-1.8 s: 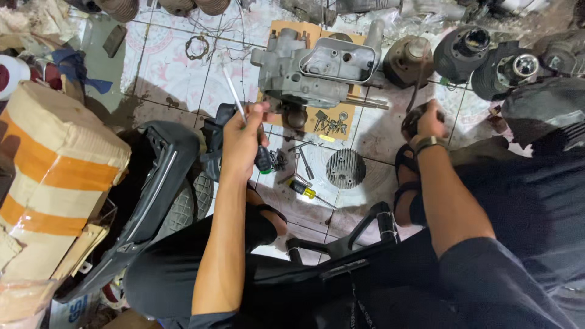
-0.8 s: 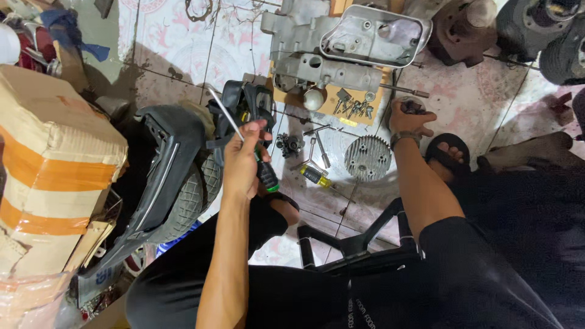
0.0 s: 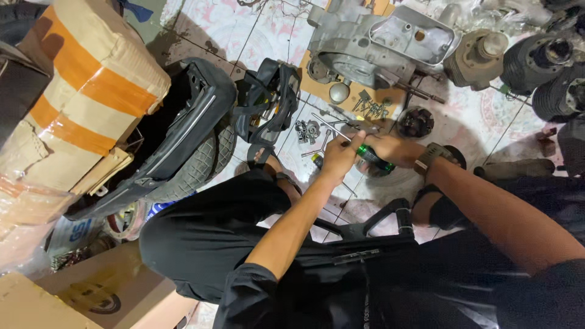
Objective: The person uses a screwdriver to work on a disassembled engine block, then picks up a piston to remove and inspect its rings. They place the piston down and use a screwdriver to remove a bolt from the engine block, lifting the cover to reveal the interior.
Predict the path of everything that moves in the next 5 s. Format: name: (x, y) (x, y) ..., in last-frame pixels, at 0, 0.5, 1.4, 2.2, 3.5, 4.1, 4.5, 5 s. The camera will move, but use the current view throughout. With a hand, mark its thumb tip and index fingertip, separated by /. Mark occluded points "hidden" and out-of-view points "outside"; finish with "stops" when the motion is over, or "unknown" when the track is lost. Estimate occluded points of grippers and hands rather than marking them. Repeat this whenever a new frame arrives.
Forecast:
green and black screwdriver: (360, 149) (362, 146) (360, 144) (353, 138) (346, 119) (342, 116) (350, 118) (348, 121)
left hand: (366, 134)/(362, 139) (352, 129)/(357, 147) (291, 138)/(274, 124) (335, 100)/(337, 93) (360, 64)/(357, 50) (345, 70)/(359, 30) (342, 68)/(358, 31) (345, 70)/(355, 34)
right hand: (364, 146)/(363, 142) (361, 157)/(370, 152) (357, 147)/(362, 152) (348, 150)/(356, 148) (348, 125)/(344, 113) (341, 122)/(336, 118) (341, 111)/(337, 123) (335, 112)/(330, 132)

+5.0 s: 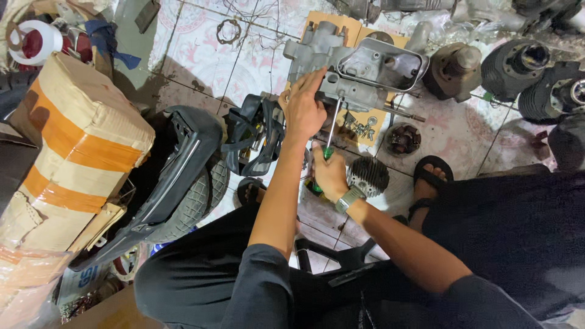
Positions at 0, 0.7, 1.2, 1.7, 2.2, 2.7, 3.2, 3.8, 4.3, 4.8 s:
left hand: (318, 103)/(323, 69) (332, 92)/(322, 91) (340, 107)/(335, 105) (342, 109)/(335, 107) (330, 99)/(331, 96) (333, 96)/(333, 96) (331, 95)/(331, 86) (301, 72)/(302, 72) (311, 90)/(308, 90) (339, 110)/(335, 107)
right hand: (313, 144)/(311, 164) (318, 147)/(313, 145) (321, 147)/(319, 139) (315, 155)/(309, 139) (314, 154)/(311, 142) (314, 155)/(311, 143) (312, 155)/(310, 145) (314, 155)/(310, 145) (317, 155)/(309, 143) (318, 151)/(316, 147)

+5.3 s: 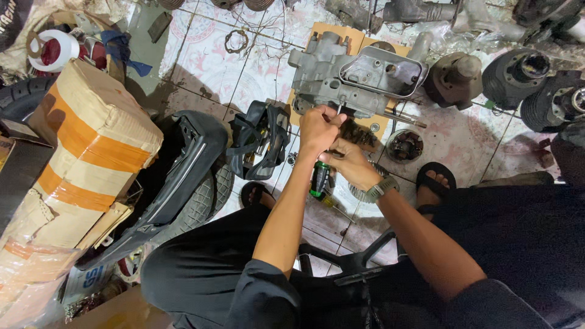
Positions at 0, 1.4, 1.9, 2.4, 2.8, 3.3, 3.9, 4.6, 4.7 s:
left hand: (344, 117)/(338, 119) (341, 121)/(338, 118) (345, 122)/(344, 120) (345, 121)/(342, 119) (345, 119)/(339, 117) (343, 111)/(344, 108) (336, 102)/(342, 106) (343, 104)/(342, 107) (343, 104)/(342, 107)
right hand: (320, 154)/(321, 149) (324, 146)/(321, 145) stops

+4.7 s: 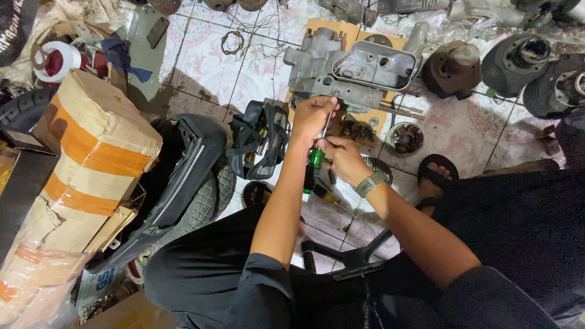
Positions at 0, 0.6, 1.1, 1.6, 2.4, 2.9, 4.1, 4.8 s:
green and black screwdriver: (317, 153) (318, 153) (317, 153) (321, 154) (366, 179) (367, 141) (333, 189) (327, 192)
left hand: (335, 100)/(334, 102) (337, 102)/(334, 102) (336, 100)/(336, 103) (333, 101)/(334, 103) (330, 139)/(331, 142) (349, 139)/(349, 148) (260, 153)/(264, 149) (262, 161)/(263, 158)
right hand: (316, 140)/(316, 145) (319, 140)/(317, 144) (318, 138)/(315, 143) (319, 136)/(318, 145) (355, 179)/(364, 183) (375, 154)/(383, 162) (336, 176)/(344, 177) (336, 177)/(340, 175)

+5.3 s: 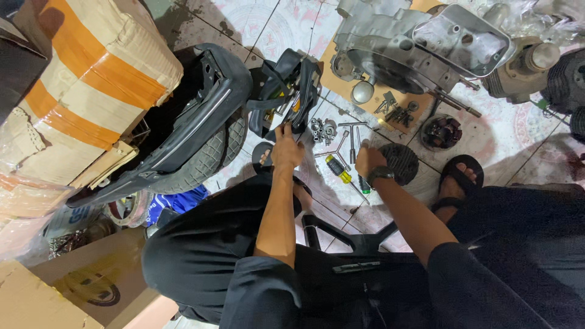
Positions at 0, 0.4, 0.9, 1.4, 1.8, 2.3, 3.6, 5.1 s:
metal piston with rings: (362, 92) (362, 92) (362, 92) (362, 92) (362, 92) (362, 92) (388, 167) (382, 179)
left hand: (300, 143)/(290, 124) (306, 151)/(296, 128) (306, 149)/(297, 127) (307, 134)/(296, 122) (318, 136)/(315, 138) (315, 137)/(317, 133) (413, 208)/(397, 141) (396, 188)/(386, 153)
right hand: (358, 158)/(365, 152) (359, 155)/(364, 148) (357, 155)/(362, 150) (364, 148)/(367, 146) (359, 154)/(361, 153) (363, 124)/(372, 121) (399, 216)/(402, 136) (424, 192)/(417, 190)

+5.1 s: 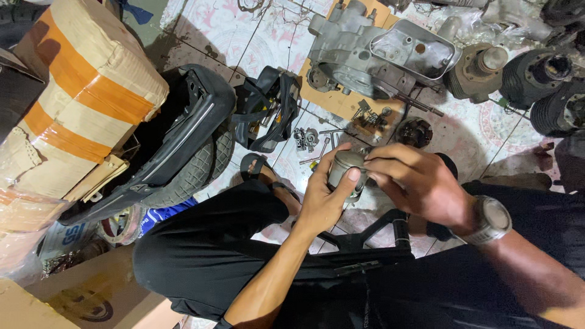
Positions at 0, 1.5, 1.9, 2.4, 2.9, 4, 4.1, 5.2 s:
metal piston with rings: (347, 170) (343, 170) (345, 171) (343, 175) (341, 177) (343, 182) (345, 186) (356, 194)
left hand: (354, 173)/(346, 146) (329, 176)/(334, 140) (339, 179)/(337, 140) (338, 189)/(332, 148) (334, 193)/(328, 150) (353, 213)/(329, 163) (357, 217)/(332, 166) (369, 228)/(345, 180)
right hand: (374, 172)/(367, 171) (357, 188)/(361, 143) (354, 189)/(359, 148) (361, 186)/(364, 152) (359, 187)/(358, 162) (374, 180)/(362, 175) (374, 180)/(363, 181) (379, 184)/(373, 181)

